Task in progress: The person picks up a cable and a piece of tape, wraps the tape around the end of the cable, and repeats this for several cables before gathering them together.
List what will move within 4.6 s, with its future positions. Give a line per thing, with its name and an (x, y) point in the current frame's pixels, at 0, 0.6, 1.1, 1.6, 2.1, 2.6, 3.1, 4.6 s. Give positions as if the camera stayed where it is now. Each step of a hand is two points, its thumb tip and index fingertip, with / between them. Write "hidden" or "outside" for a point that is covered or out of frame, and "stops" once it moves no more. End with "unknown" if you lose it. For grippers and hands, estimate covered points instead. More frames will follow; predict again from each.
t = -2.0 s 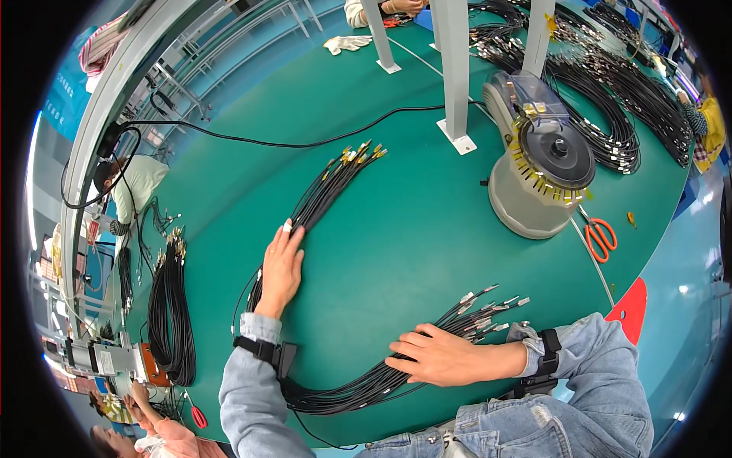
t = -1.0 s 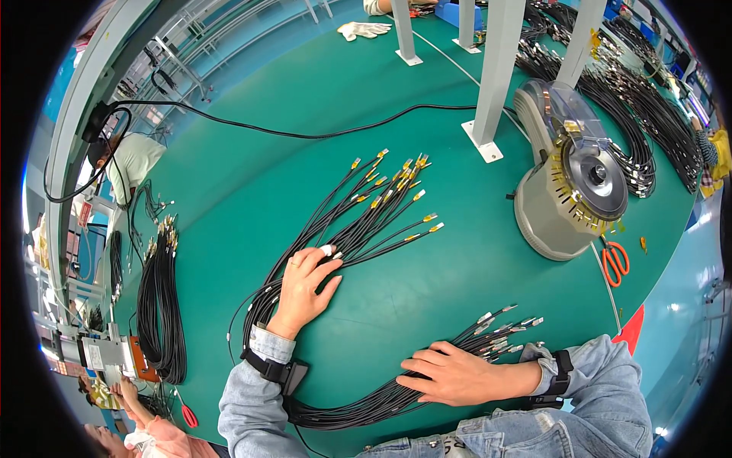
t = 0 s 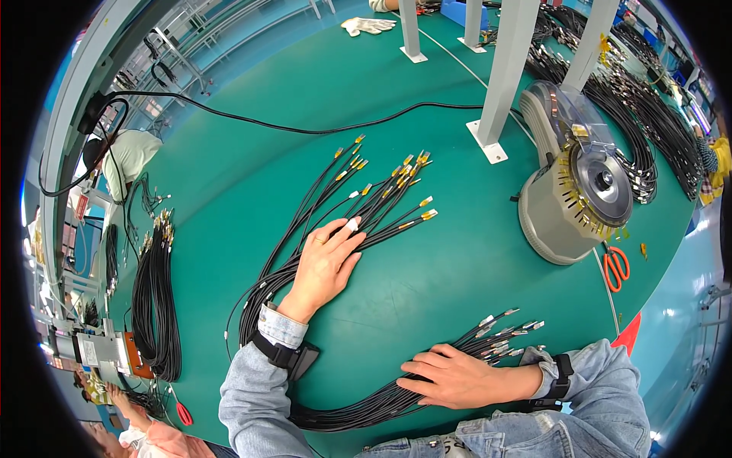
bundle of black cables: (304, 417) (314, 419) (310, 419) (323, 423) (262, 389) (244, 377) (236, 355) (242, 359)
left hand: (356, 259)/(361, 234) (345, 229)/(335, 202) (349, 246)/(351, 217) (317, 217)/(323, 193) (360, 403)/(353, 358) (326, 380)/(305, 353) (328, 359)/(318, 336) (411, 305)/(411, 300)

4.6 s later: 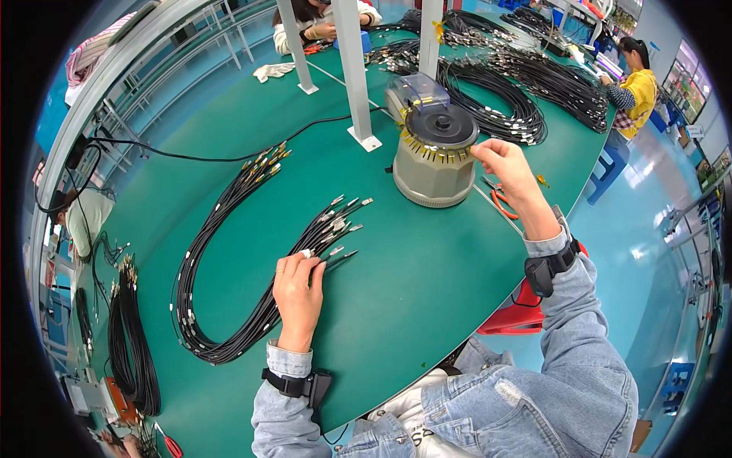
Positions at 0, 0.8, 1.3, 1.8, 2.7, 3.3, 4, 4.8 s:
black cable with metal plug: (334, 263) (325, 282) (300, 335) (299, 344) (298, 343) (299, 344) (298, 343) (292, 343)
piece of yellow tape: (469, 150) (369, 256) (353, 274) (364, 280) (363, 281) (361, 282) (363, 281) (356, 282)
left hand: (320, 266)/(317, 260) (331, 281)/(333, 278) (346, 268)/(349, 263) (358, 285)/(357, 273) (360, 290)/(359, 277) (354, 286)/(355, 273) (356, 288)/(356, 275) (343, 280)/(348, 285)
right hand: (474, 149)/(473, 155) (377, 256)/(380, 261) (356, 277)/(358, 277) (365, 281)/(369, 281) (364, 281)/(370, 281) (364, 283)/(369, 282) stops

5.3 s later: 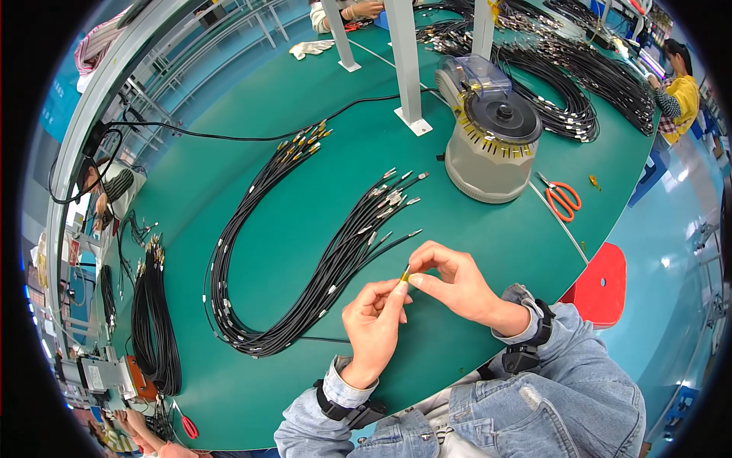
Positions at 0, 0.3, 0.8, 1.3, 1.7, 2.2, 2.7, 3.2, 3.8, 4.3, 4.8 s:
black cable with metal plug: (329, 340) (329, 340) (334, 338) (333, 339) (329, 341) (423, 311) stops
black cable with metal plug: (387, 246) (387, 246) (387, 246) (387, 246) (387, 246) (387, 246) (405, 260) (396, 270) (390, 287) (393, 289) (395, 289)
piece of yellow tape: (405, 277) (405, 277) (402, 277) (405, 284) (410, 289) (454, 300) stops
piece of yellow tape: hidden hidden hidden hidden hidden hidden (527, 149) (529, 151) (421, 264) stops
left hand: (402, 286)/(401, 285) (400, 287)/(400, 283) (396, 285)/(405, 289) (398, 287)/(411, 298) (400, 293)/(414, 308) (392, 273)/(387, 264) (399, 268)/(394, 261) (418, 260)/(419, 257) (410, 270)/(412, 263) (415, 273)/(415, 265) (417, 274)/(416, 266)
right hand: (415, 280)/(413, 276) (410, 284)/(409, 275) (412, 282)/(412, 283) (411, 284)/(413, 284) (418, 284)/(411, 290) (495, 194)/(485, 199) (533, 148)/(528, 156) (527, 155)/(524, 160) (427, 274)/(429, 275) stops

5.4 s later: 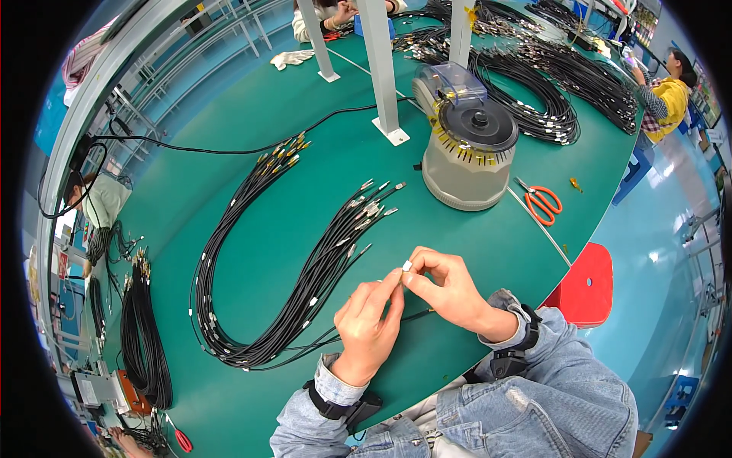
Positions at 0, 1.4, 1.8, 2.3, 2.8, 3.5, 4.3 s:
black cable with metal plug: (381, 305) (315, 352) (313, 352) (316, 352) (317, 350) (315, 352) (332, 340)
piece of yellow tape: (404, 274) (397, 276) (378, 270) (390, 272) (392, 275) (385, 273) (434, 309)
left hand: (395, 287)/(394, 271) (390, 286)/(391, 286) (374, 278)/(378, 283) (383, 282)/(383, 284) (382, 281)/(389, 287) (374, 279)/(393, 288) (414, 296)/(410, 283)
right hand: (403, 279)/(409, 283) (405, 281)/(401, 282) (405, 278)/(400, 284) (399, 278)/(397, 277) (401, 278)/(399, 281) (397, 275)/(394, 274) (509, 164)/(500, 170)

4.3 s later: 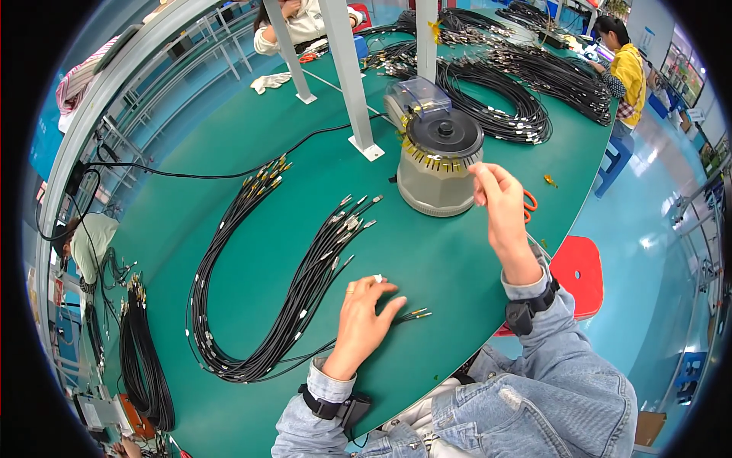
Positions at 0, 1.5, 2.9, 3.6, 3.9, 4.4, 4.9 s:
black cable with metal plug: (340, 271) (339, 277) (337, 316) stops
piece of yellow tape: (469, 167) (407, 214) (352, 298) (353, 301) (354, 302) (352, 300) (348, 297)
left hand: (398, 302)/(392, 290) (334, 282)/(329, 282) (350, 306)/(358, 297) (346, 302)/(358, 313) (344, 300)/(356, 318) (347, 302)/(356, 315) (348, 307)/(347, 310)
right hand: (476, 168)/(468, 175) (414, 219)/(413, 222) (362, 306)/(366, 308) (363, 308)/(366, 309) (363, 308)/(364, 308) (361, 303)/(358, 303) (360, 299)/(356, 298)

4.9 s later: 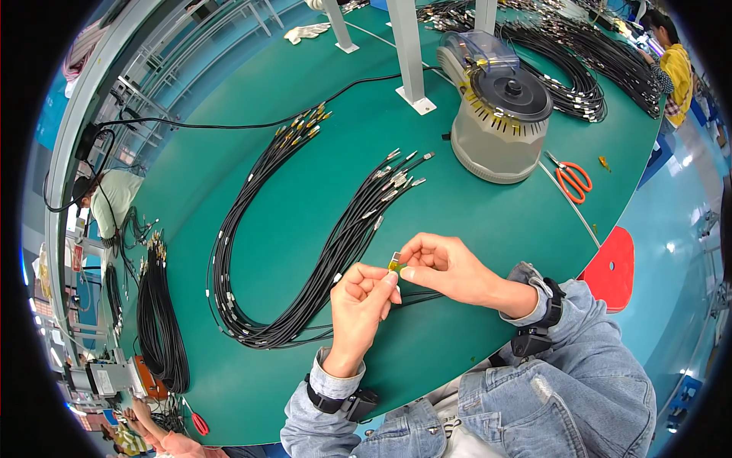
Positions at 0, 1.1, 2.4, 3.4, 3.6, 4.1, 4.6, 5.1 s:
black cable with metal plug: (380, 286) (382, 289) (383, 293) (410, 288) (399, 298) stops
black cable with metal plug: hidden hidden hidden hidden (369, 240) (373, 258) (379, 260) (378, 270)
piece of yellow tape: (395, 266) (397, 268) (402, 281) (428, 280) (432, 289) stops
piece of yellow tape: hidden hidden hidden hidden hidden (515, 131) (509, 126) (402, 247)
left hand: (391, 275)/(389, 279) (386, 273)/(397, 278) (394, 277)/(403, 296) (403, 279)/(400, 279) (369, 258)/(362, 252) (380, 256)/(375, 251) (387, 253)/(388, 252) (385, 263)/(393, 261)
right hand: (406, 267)/(401, 266) (404, 269)/(402, 272) (407, 279)/(402, 277) (417, 247)/(412, 246) (430, 221)/(424, 225) (529, 137)/(516, 141) (516, 126)/(510, 128) (413, 247)/(412, 250)

